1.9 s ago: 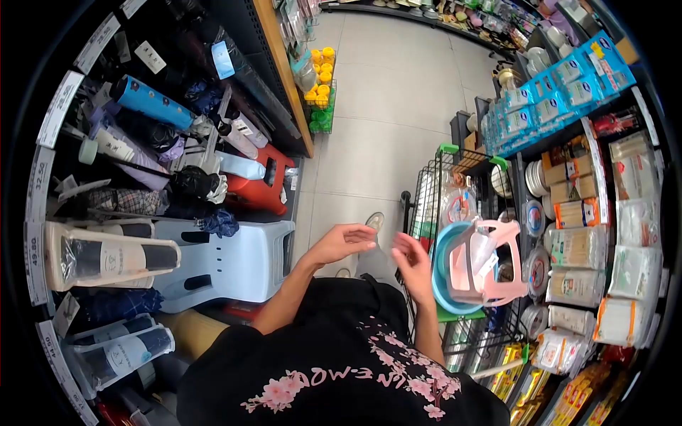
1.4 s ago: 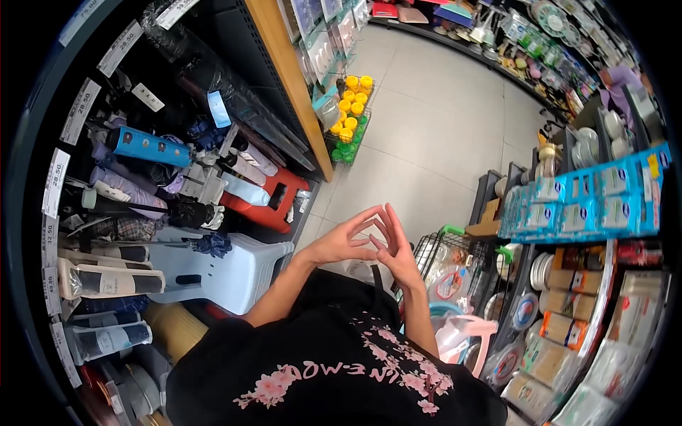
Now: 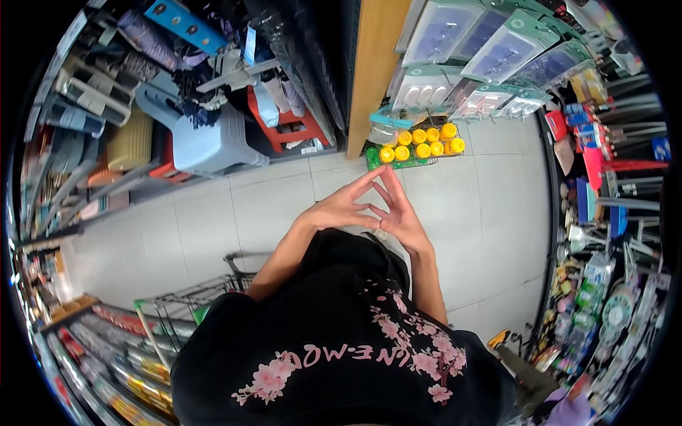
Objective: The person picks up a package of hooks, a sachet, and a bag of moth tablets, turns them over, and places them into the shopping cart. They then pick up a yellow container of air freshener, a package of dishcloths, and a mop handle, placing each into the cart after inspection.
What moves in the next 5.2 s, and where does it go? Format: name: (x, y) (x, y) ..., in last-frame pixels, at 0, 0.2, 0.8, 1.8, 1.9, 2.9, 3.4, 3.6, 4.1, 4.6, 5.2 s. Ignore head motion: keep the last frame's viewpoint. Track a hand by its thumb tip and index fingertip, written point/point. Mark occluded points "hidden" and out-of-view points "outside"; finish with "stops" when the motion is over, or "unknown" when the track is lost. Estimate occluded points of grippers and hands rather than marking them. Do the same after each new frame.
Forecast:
package of pink flamingo hooks: (480, 101) (480, 101) (480, 101) (480, 101) (480, 101) (480, 101) (480, 101) (480, 101) (480, 101) (478, 100) (489, 117)
left hand: (381, 229)/(384, 168) (408, 248)/(398, 185) (436, 278)/(411, 216) unknown
right hand: (380, 225)/(392, 168) (408, 247)/(408, 185) (440, 275)/(423, 211) (428, 234)/(418, 164) (436, 228)/(425, 160) (527, 215)/(513, 179) (530, 231)/(519, 187) (522, 248)/(515, 203) (510, 263)/(504, 234) (510, 232)/(507, 214) (525, 196)/(520, 186)

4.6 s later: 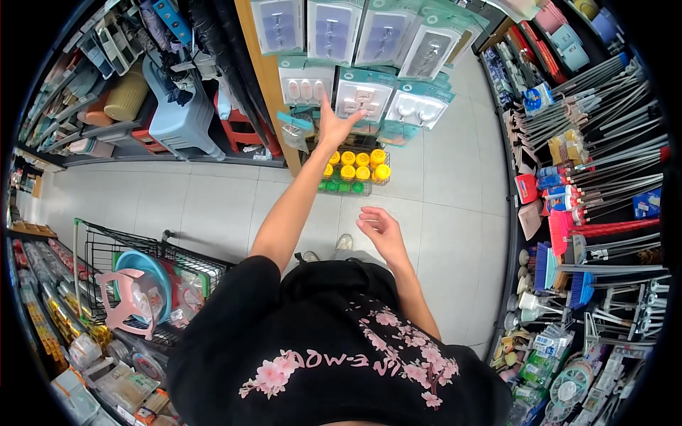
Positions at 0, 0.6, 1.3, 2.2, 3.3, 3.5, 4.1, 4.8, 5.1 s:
package of pink flamingo hooks: (362, 98) (359, 107) (345, 153) (324, 169) (249, 229) (247, 231) (259, 244) (257, 240) (238, 237)
gray sachet in clear bag with teal top: (295, 131) (295, 131) (295, 131) (295, 131) (295, 131) (295, 131) (294, 130) (289, 144) (296, 153)
left hand: (365, 112)/(330, 94) (350, 116)/(344, 116) (311, 169)/(319, 162) (273, 208)/(278, 181) (244, 244)/(245, 232) (242, 245)/(241, 235) (257, 251)/(255, 246) (255, 248)/(253, 242) (237, 250)/(234, 243)
right hand: (359, 224)/(365, 208) (391, 190)/(392, 183) (380, 166)/(378, 148) (370, 178)/(364, 157) (277, 233)/(272, 218) (278, 227)/(273, 217) (289, 148)/(308, 130) (288, 157)/(294, 145) (299, 163)/(305, 155)

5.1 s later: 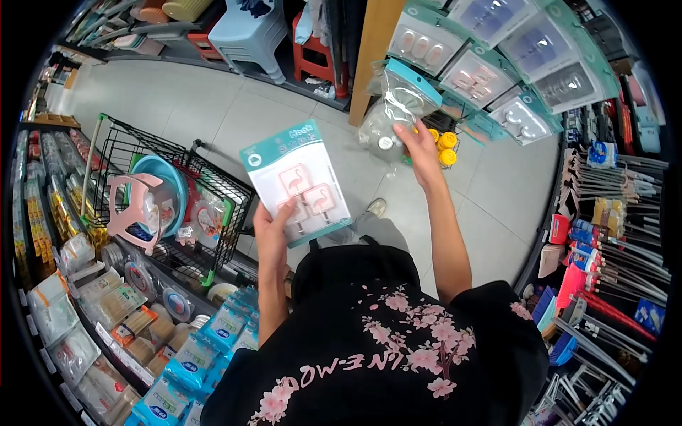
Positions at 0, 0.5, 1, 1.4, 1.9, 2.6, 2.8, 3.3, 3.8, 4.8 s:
package of pink flamingo hooks: (296, 183) (318, 177) (308, 161) (277, 162) (353, 162) (397, 165) (307, 151) (310, 163) (301, 164) (341, 173)
gray sachet in clear bag with teal top: (396, 112) (434, 156) (379, 163) (319, 187) (274, 209) (349, 182) (362, 179) (363, 193) (346, 193) (377, 192)
left hand: (293, 201)/(289, 190) (313, 189)/(317, 175) (337, 201)/(333, 180) (309, 213)/(300, 185) (251, 200)/(297, 175) (310, 169)/(364, 167) (311, 179)/(356, 175) (343, 203)/(355, 204) (324, 205)/(337, 197) (362, 206)/(360, 196)
right hand: (398, 125)/(402, 116) (437, 176)/(442, 141) (370, 192)/(396, 160) (343, 206)/(351, 170) (356, 253)/(341, 230) (386, 207)/(394, 171) (396, 207)/(398, 177) (386, 218)/(379, 191) (375, 225)/(376, 192) (372, 231)/(386, 197)

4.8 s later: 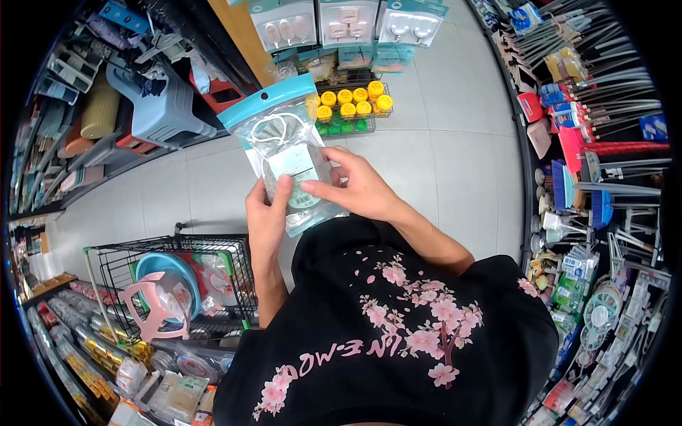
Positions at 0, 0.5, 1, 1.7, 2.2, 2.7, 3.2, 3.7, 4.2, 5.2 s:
package of pink flamingo hooks: (259, 162) (279, 145) (338, 133) (387, 166) (387, 165) (348, 167) (299, 214) (266, 205) (284, 176) (366, 120)
gray sachet in clear bag with teal top: (286, 154) (312, 149) (314, 149) (346, 170) (349, 168) (311, 193) (250, 251) (227, 248) (246, 213) (314, 142)
blue bag of moth tablets: (392, 59) (392, 59) (392, 59) (392, 60) (397, 75) (402, 96) (350, 132) (325, 131) (360, 113) (403, 95)
left hand: (290, 175)/(291, 171) (316, 169)/(314, 162) (329, 169)/(315, 154) (374, 187)/(338, 184) (367, 182)/(355, 181) (323, 216)/(312, 190) (254, 236)/(269, 188) (217, 289)/(222, 213) (243, 246)/(250, 181) (323, 186)/(315, 134)
right hand: (310, 190)/(310, 157) (331, 183)/(337, 150) (355, 163)/(349, 144) (395, 64)/(406, 52) (406, 77)/(403, 74) (423, 94)/(415, 95) (385, 133)/(368, 127) (349, 156)/(341, 132) (386, 133)/(378, 113) (402, 130)/(393, 116)

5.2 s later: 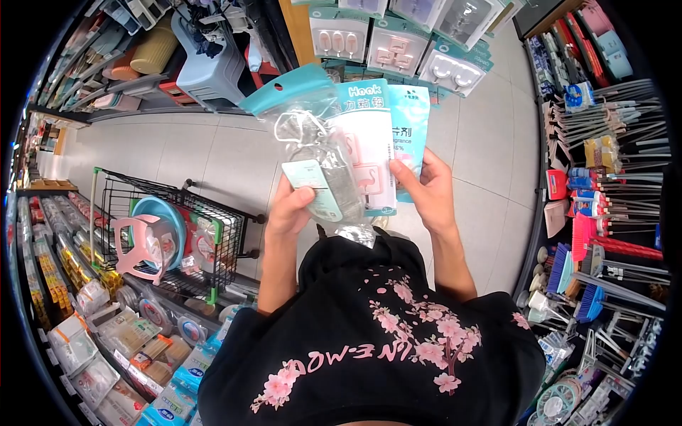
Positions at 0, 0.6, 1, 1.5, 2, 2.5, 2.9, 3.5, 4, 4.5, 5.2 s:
package of pink flamingo hooks: (364, 149) (352, 134) hidden hidden hidden hidden hidden hidden hidden hidden hidden
gray sachet in clear bag with teal top: (313, 154) (319, 133) (296, 110) (359, 125) (411, 140) (253, 213) (146, 264) (165, 264) (178, 259) (192, 256) (175, 254)
blue bag of moth tablets: (408, 136) (390, 131) (350, 136) (390, 163) (420, 178) (318, 200) (201, 246) (190, 258) (201, 250) stops
left hand: (304, 193)/(320, 147) (330, 154)/(305, 131) (338, 160)/(315, 137) (359, 159)/(344, 141) (419, 182)/(374, 148) (312, 215)/(264, 210) (193, 257)/(180, 260) (185, 260)/(185, 262) (194, 250)/(193, 256) (206, 259)/(203, 262) (237, 209)/(242, 195)
right hand: (393, 168)/(391, 152) (401, 169)/(415, 139) (359, 188)/(366, 152) (391, 185)/(417, 125) (435, 179)/(426, 158) (326, 202)/(319, 195) (196, 250)/(196, 244) (185, 257)/(185, 248) (196, 247)/(200, 234) (193, 240)/(195, 237) (242, 210)/(245, 197)

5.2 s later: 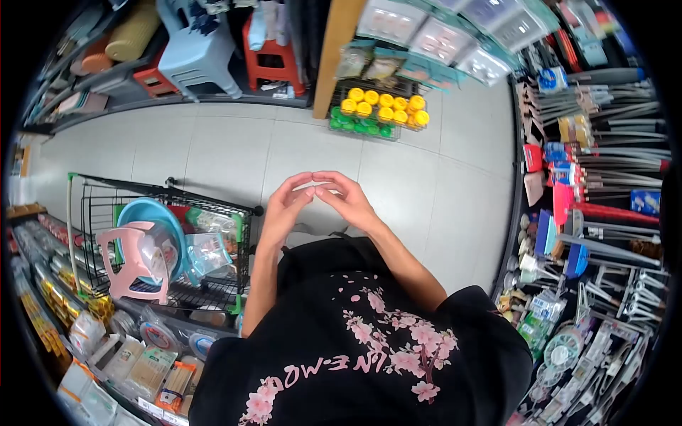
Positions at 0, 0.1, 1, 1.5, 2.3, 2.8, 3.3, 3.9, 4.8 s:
yellow air freshener container: (420, 118) (420, 118) (421, 118) (418, 119) (435, 123) (465, 164) (434, 185) (308, 214) (238, 239)
left hand: (314, 191)/(312, 174) (348, 187)/(346, 170) (416, 180)/(413, 179) (418, 127)/(414, 123) (445, 125)/(438, 111) (496, 190)/(485, 151) (474, 226)/(453, 179) (324, 274)/(265, 245) (208, 318)/(187, 280)
right hand: (320, 191)/(317, 177) (354, 188)/(349, 173) (426, 124)/(438, 116) (418, 120)/(431, 112) (436, 125)/(453, 111) (484, 187)/(505, 151) (466, 222)/(479, 167) (344, 292)/(308, 204) (257, 321)/(217, 264)

